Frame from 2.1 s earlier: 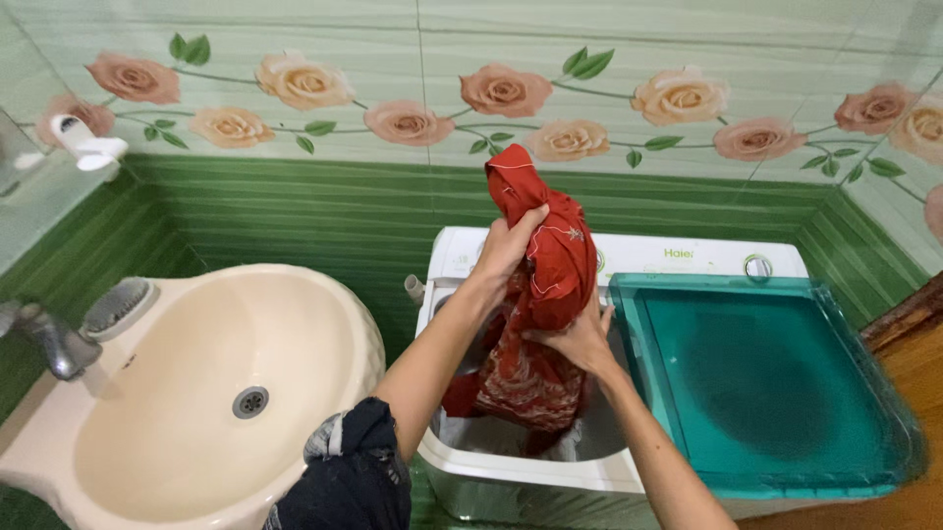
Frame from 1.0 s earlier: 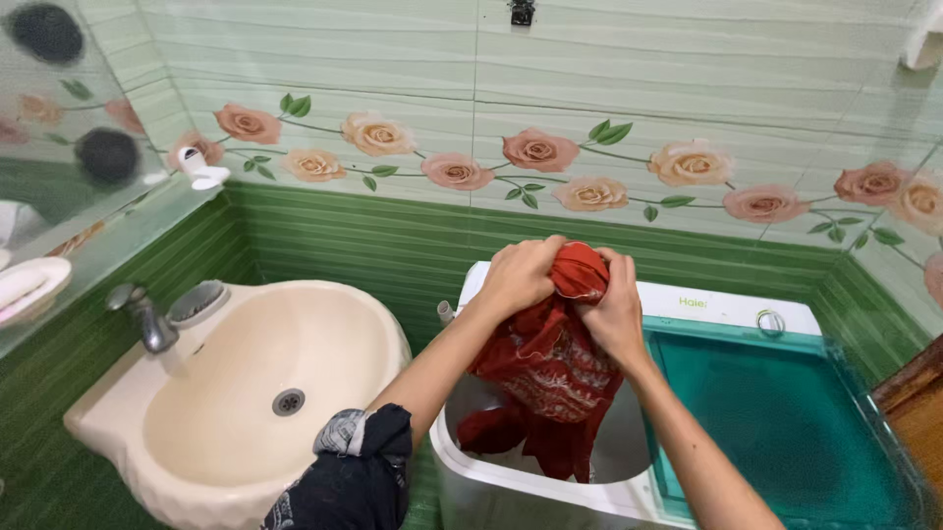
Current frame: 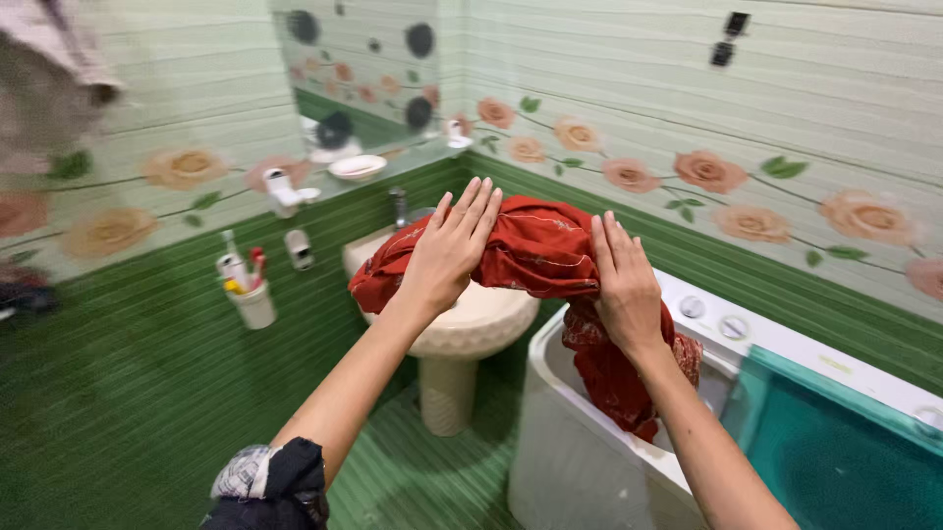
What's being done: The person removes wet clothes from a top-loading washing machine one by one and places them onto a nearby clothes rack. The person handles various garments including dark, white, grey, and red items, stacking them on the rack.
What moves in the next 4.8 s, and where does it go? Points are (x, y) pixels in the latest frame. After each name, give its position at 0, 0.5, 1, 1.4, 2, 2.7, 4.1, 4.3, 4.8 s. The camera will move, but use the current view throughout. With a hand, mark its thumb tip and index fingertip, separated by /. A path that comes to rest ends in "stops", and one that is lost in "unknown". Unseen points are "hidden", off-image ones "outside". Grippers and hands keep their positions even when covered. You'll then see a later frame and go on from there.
red embroidered garment: (542, 258) (186, 324) outside hidden hidden outside outside outside hidden
left hand: (464, 240)/(495, 190) (256, 270)/(267, 204) outside outside outside outside outside outside outside
right hand: (612, 273)/(598, 217) (442, 267)/(406, 214) (207, 306)/(207, 266) outside outside outside outside outside outside

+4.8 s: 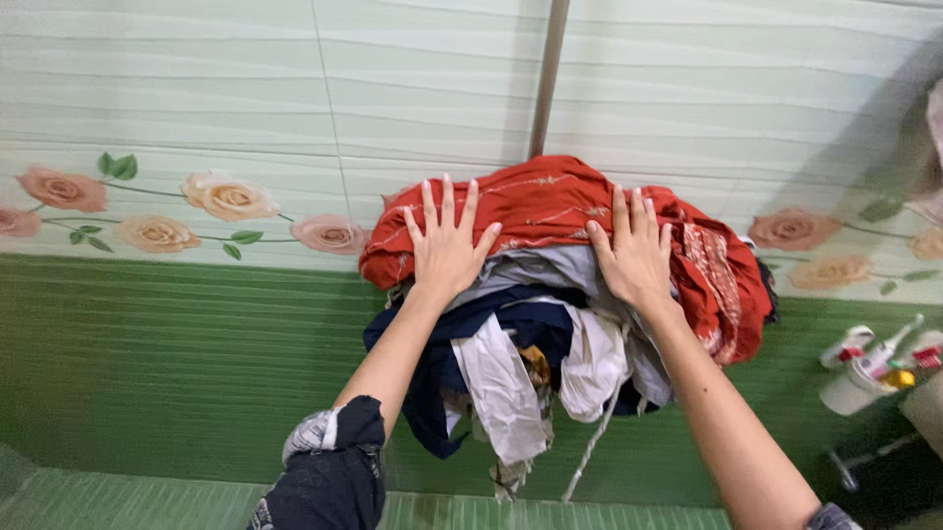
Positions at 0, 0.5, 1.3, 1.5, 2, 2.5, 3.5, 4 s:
left hand: (498, 228)/(473, 179) (557, 290)/(551, 234) (752, 449)/(776, 382) (870, 529)/(909, 460) outside outside outside outside
right hand: (592, 227)/(622, 188) (585, 291)/(621, 242) (783, 444)/(870, 413) (916, 529)/outside outside outside outside outside

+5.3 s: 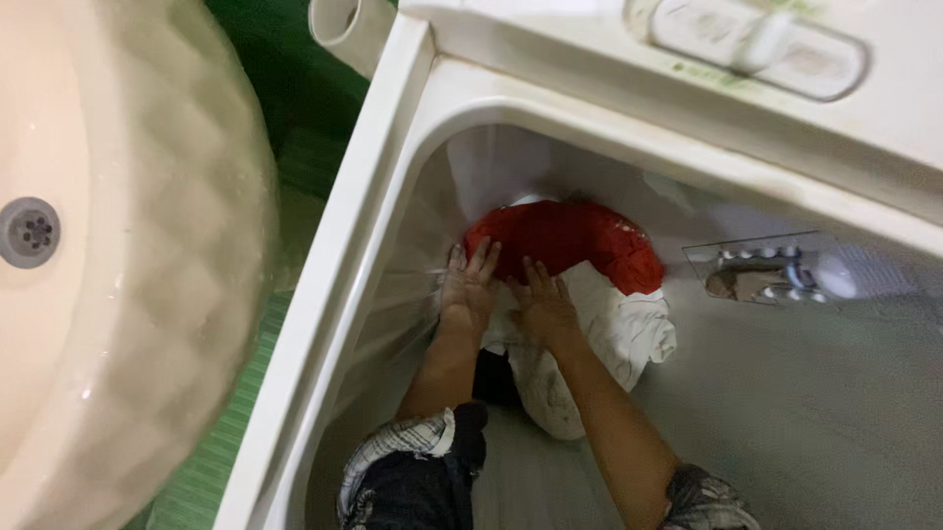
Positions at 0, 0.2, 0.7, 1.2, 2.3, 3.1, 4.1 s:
plain red garment: (567, 238) (567, 238) (567, 238) (592, 258) (597, 333) outside outside
left hand: (475, 322)/(494, 278) (483, 309)/(493, 270) (493, 293)/(506, 258) (518, 335)/(527, 266) (702, 336)/(686, 252) unknown
right hand: (509, 314)/(511, 275) (496, 301)/(500, 266) (508, 292)/(510, 261) (540, 315)/(551, 306) outside outside unknown

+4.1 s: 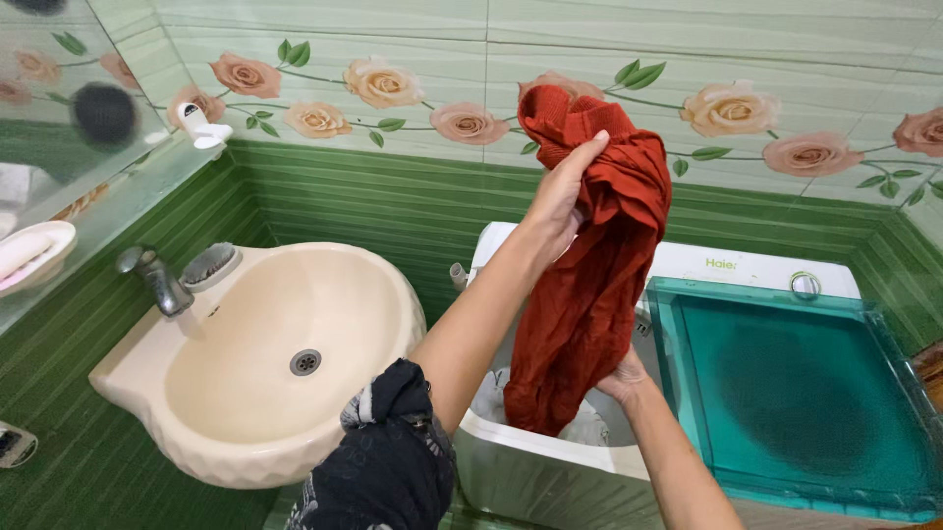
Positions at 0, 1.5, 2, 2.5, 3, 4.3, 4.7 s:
plain red garment: (597, 250) (567, 292) (538, 300) (531, 330) (500, 404) hidden hidden
left hand: (600, 136)/(620, 143) (588, 216)/(546, 203) (525, 308)/(536, 179) (478, 287)/(484, 266) (424, 388)/(438, 319) unknown
right hand: (598, 323)/(570, 318) (545, 320)/(614, 244) (540, 274)/(544, 238) (539, 328)/(562, 246) (568, 407)/(557, 334) outside unknown

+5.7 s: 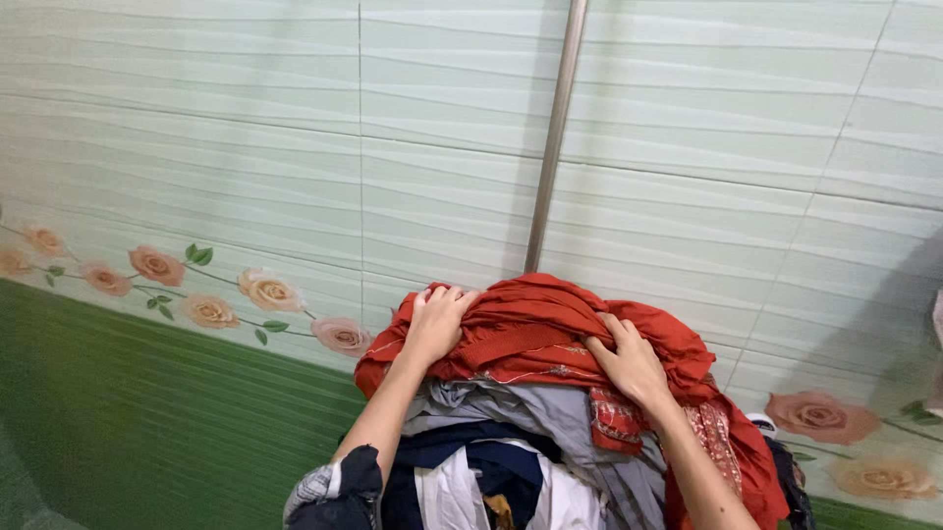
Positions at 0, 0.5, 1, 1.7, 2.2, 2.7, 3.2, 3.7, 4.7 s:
plain red garment: (538, 317) (587, 302) (564, 329) (568, 326) (521, 320) (521, 320) (521, 320) (521, 320) hidden
left hand: (454, 317)/(478, 292) (522, 292)/(516, 268) (523, 303)/(521, 300) (516, 308)/(516, 288) (547, 350)/(526, 302) (583, 481)/(591, 405) outside outside unknown
right hand: (589, 339)/(601, 311) (685, 300)/(699, 281) (580, 322)/(606, 304) (595, 322)/(619, 306) (613, 361)/(651, 328) (600, 456)/(654, 409) outside outside unknown

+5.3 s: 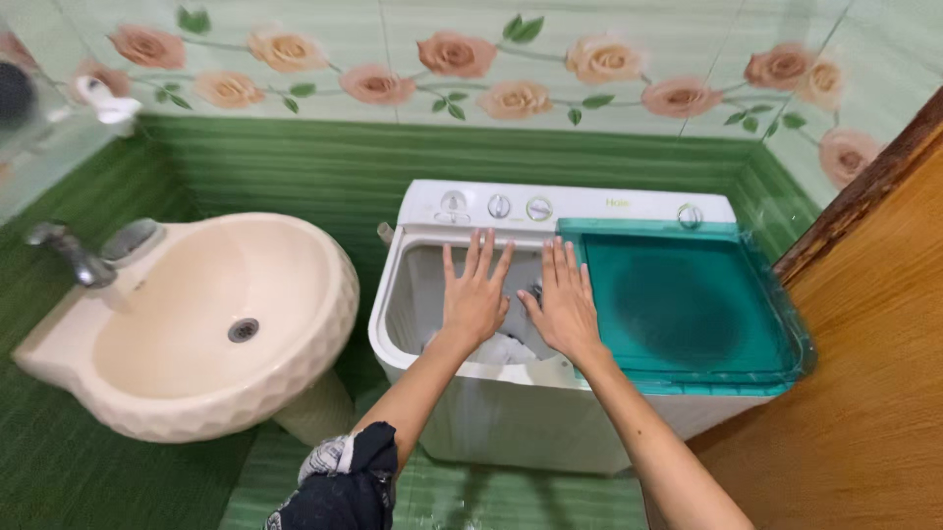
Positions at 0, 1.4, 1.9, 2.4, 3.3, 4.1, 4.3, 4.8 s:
white garment: (498, 350) (498, 350) (475, 322) (461, 317) (478, 340) (491, 317) (496, 300) (492, 238)
left hand: (506, 299)/(511, 240) (462, 336)/(457, 326) (451, 317)/(443, 312) (448, 316)/(439, 312) (470, 329)/(455, 315) (485, 294)/(469, 272) (488, 260)/(479, 248) (486, 184)/(475, 187)
right hand: (522, 294)/(552, 244) (472, 339)/(480, 317) (461, 337)/(455, 316) (432, 325)/(425, 323) (483, 319)/(481, 316) (491, 250)/(492, 264) (494, 224)/(498, 233) (484, 257)/(531, 191)

